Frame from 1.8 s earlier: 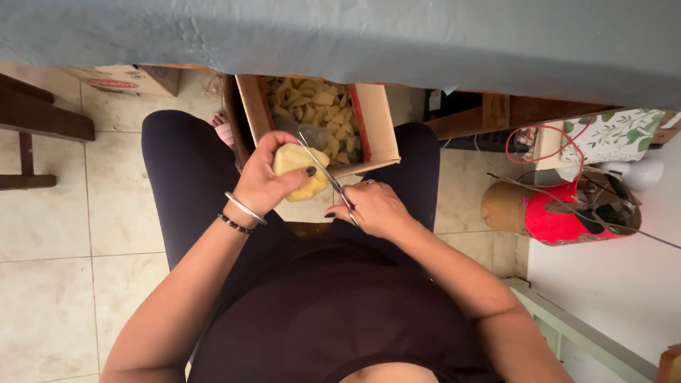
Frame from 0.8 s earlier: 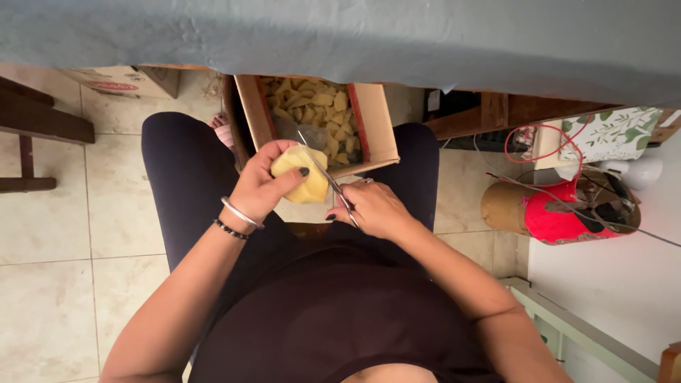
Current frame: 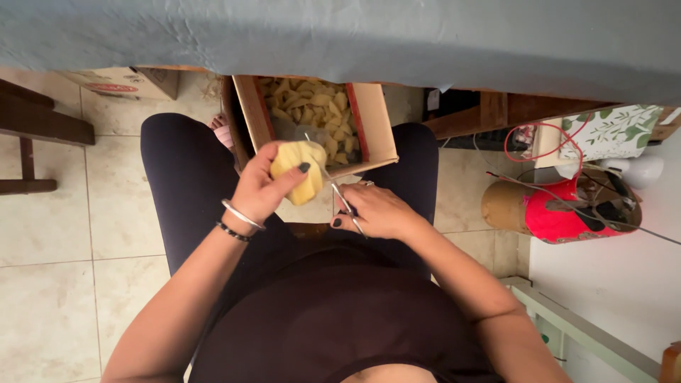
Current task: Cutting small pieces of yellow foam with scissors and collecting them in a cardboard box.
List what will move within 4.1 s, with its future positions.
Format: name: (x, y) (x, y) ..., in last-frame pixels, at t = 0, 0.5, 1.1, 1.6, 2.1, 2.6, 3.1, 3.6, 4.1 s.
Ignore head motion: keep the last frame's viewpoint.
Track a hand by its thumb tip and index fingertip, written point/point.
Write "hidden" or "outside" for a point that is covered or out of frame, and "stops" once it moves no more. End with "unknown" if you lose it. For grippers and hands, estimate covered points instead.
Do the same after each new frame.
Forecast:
left hand: (301, 169)/(293, 149) (307, 170)/(302, 152) (310, 176)/(308, 156) (306, 178)/(303, 158) (312, 171)/(294, 137) (307, 176)/(302, 156) (308, 176)/(295, 148) (304, 170)/(300, 149) (306, 173)/(294, 132)
right hand: (331, 222)/(346, 209) (326, 211)/(342, 210) (326, 208)/(340, 207) (334, 230)/(351, 211) (330, 206)/(347, 204) (324, 209)/(337, 207) (333, 219)/(353, 206) (325, 211)/(344, 207) (338, 221)/(350, 209)

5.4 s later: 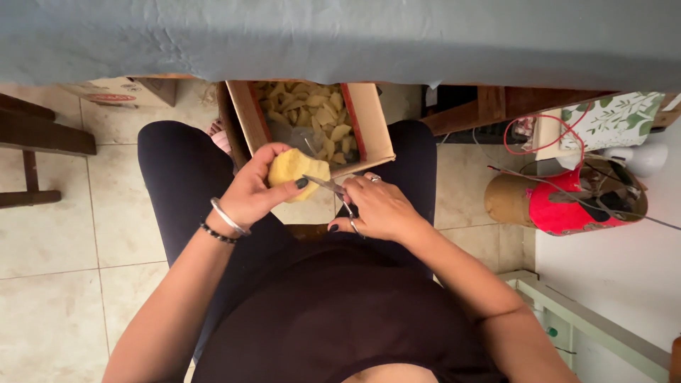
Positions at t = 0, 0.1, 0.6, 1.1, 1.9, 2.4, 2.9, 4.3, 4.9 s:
yellow foam chunk: (297, 173) (298, 176) (294, 168) (288, 163) (293, 165) (304, 169) (301, 167) (287, 161) (302, 180)
metal scissors: (335, 188) (333, 188) (328, 183) (345, 175) (333, 179) (334, 183) (328, 182) (363, 177) (334, 188)
left hand: (300, 186)/(292, 153) (303, 185)/(298, 159) (301, 169)/(291, 150) (296, 188)/(284, 139) (299, 170)/(291, 151) (310, 188)/(302, 151) (305, 172)/(302, 154) (291, 182)/(280, 141) (309, 185)/(308, 167)
right hand: (330, 229)/(350, 202) (325, 227)/(346, 202) (325, 209)/(342, 205) (338, 211)/(348, 205) (328, 210)/(345, 207) (327, 219)/(347, 194) (326, 212)/(345, 206) (355, 218)/(362, 201) (326, 223)/(348, 204)

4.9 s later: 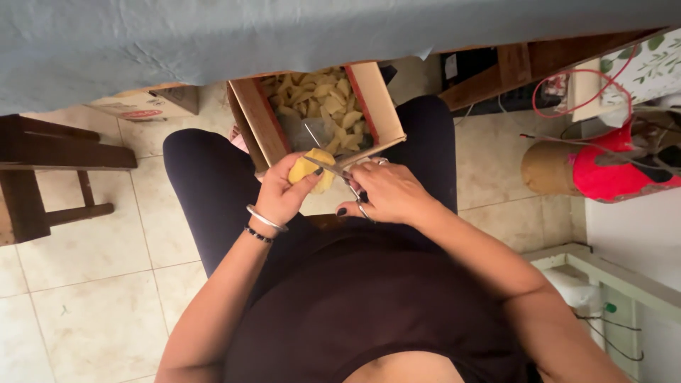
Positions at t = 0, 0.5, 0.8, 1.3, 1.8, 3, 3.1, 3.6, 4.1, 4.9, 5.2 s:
yellow foam chunk: (312, 170) (299, 164) (304, 170) (306, 164) (300, 161) (304, 165) (308, 169) (305, 165) (303, 161) (305, 163) (305, 156)
left hand: (319, 175)/(317, 157) (306, 168)/(302, 153) (313, 174)/(312, 158) (314, 167)/(313, 156) (304, 163)/(300, 143) (323, 180)/(311, 154) (330, 187)/(316, 161) (300, 162)/(301, 141) (311, 167)/(299, 134) (312, 165)/(303, 149) (310, 167)/(298, 138)
right hand: (339, 211)/(360, 189) (342, 196)/(364, 192) (343, 213)/(362, 191) (341, 199)/(365, 191) (342, 195)/(357, 192) (344, 214)/(361, 194) (340, 214)/(361, 190) (337, 200)/(359, 195) (344, 208)/(362, 196) (337, 199)/(355, 196) (343, 211)/(364, 194)

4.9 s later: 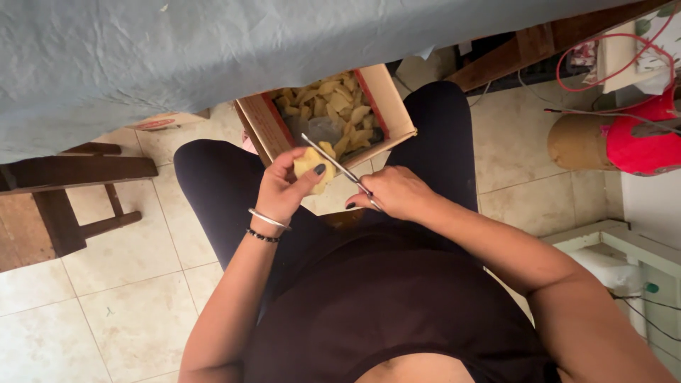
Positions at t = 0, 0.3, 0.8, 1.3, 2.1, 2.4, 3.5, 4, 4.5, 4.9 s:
yellow foam chunk: (315, 167) (314, 160) (321, 171) (308, 163) (306, 157) (325, 167) (321, 168) (314, 161) (308, 158) (309, 162)
metal scissors: (349, 176) (353, 176) (348, 174) (357, 173) (359, 165) (352, 175) (349, 177) (346, 176) (348, 176) (351, 169)
left hand: (322, 168)/(312, 152) (320, 172)/(305, 142) (320, 173)/(316, 159) (319, 171)/(306, 144) (309, 169)/(292, 137) (325, 174)/(322, 158) (321, 172)/(312, 154) (312, 161)/(299, 143) (318, 172)/(294, 145) (312, 173)/(299, 149)
right hand: (351, 201)/(369, 195) (357, 213)/(378, 193) (349, 203)/(373, 191) (360, 211)/(381, 191) (361, 199)/(379, 187) (348, 207)/(370, 187) (350, 211)/(370, 191) (345, 199)/(367, 195) (347, 200)/(367, 202) (353, 199)/(367, 205)

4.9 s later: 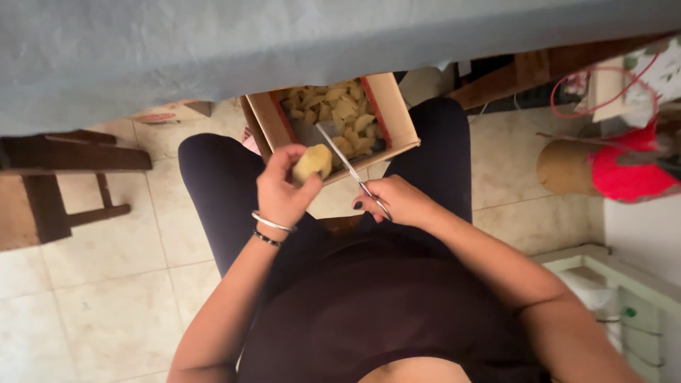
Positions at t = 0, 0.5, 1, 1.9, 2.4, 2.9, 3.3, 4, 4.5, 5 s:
yellow foam chunk: (313, 163) (305, 162) (323, 169) (333, 169) (317, 161) (321, 165) (322, 166) (329, 164) (315, 159) (332, 166)
left hand: (316, 174)/(305, 149) (313, 166)/(296, 135) (327, 174)/(321, 152) (332, 171)/(330, 153) (335, 171)/(312, 139) (321, 168)/(319, 148) (326, 168)/(324, 153) (334, 178)/(316, 152) (322, 164)/(315, 139) (335, 171)/(331, 155)
right hand: (353, 203)/(366, 210) (356, 219)/(367, 204) (344, 210)/(362, 196) (349, 217)/(364, 196) (348, 198)/(363, 198) (353, 216)/(367, 199) (350, 202)/(370, 194) (352, 221)/(363, 205) (357, 204)/(369, 205) (345, 216)/(367, 195)

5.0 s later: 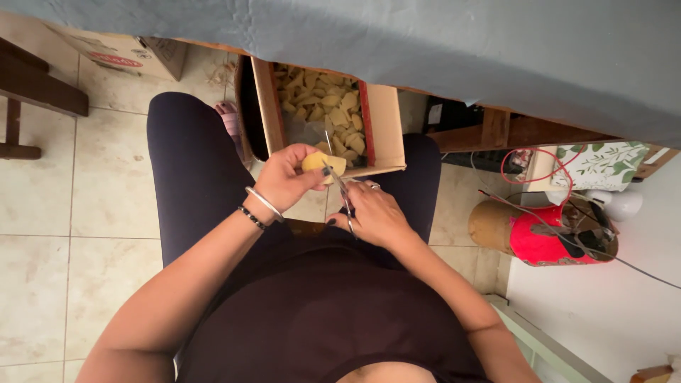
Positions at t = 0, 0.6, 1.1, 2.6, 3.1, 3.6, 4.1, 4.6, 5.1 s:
yellow foam chunk: (323, 166) (313, 151) (322, 163) (325, 158) (328, 162) (318, 153) (327, 160) (316, 148) (327, 157)
metal scissors: (339, 182) (352, 177) (339, 182) (347, 183) (342, 179) (352, 176) (342, 177) (353, 175) (342, 179)
left hand: (326, 172)/(324, 156) (319, 160)/(316, 128) (322, 168)/(323, 157) (329, 169)/(320, 144) (324, 170)/(322, 156) (319, 161)/(316, 138) (332, 171)/(325, 161) (318, 156)/(305, 135) (322, 170)/(312, 155)
right hand: (325, 218)/(348, 204) (342, 208)/(350, 206) (327, 215)/(350, 202) (340, 219)/(357, 208) (335, 209)/(353, 204) (343, 206)/(351, 206) (334, 206)/(353, 204) (343, 202)/(349, 202) (334, 207)/(346, 208)

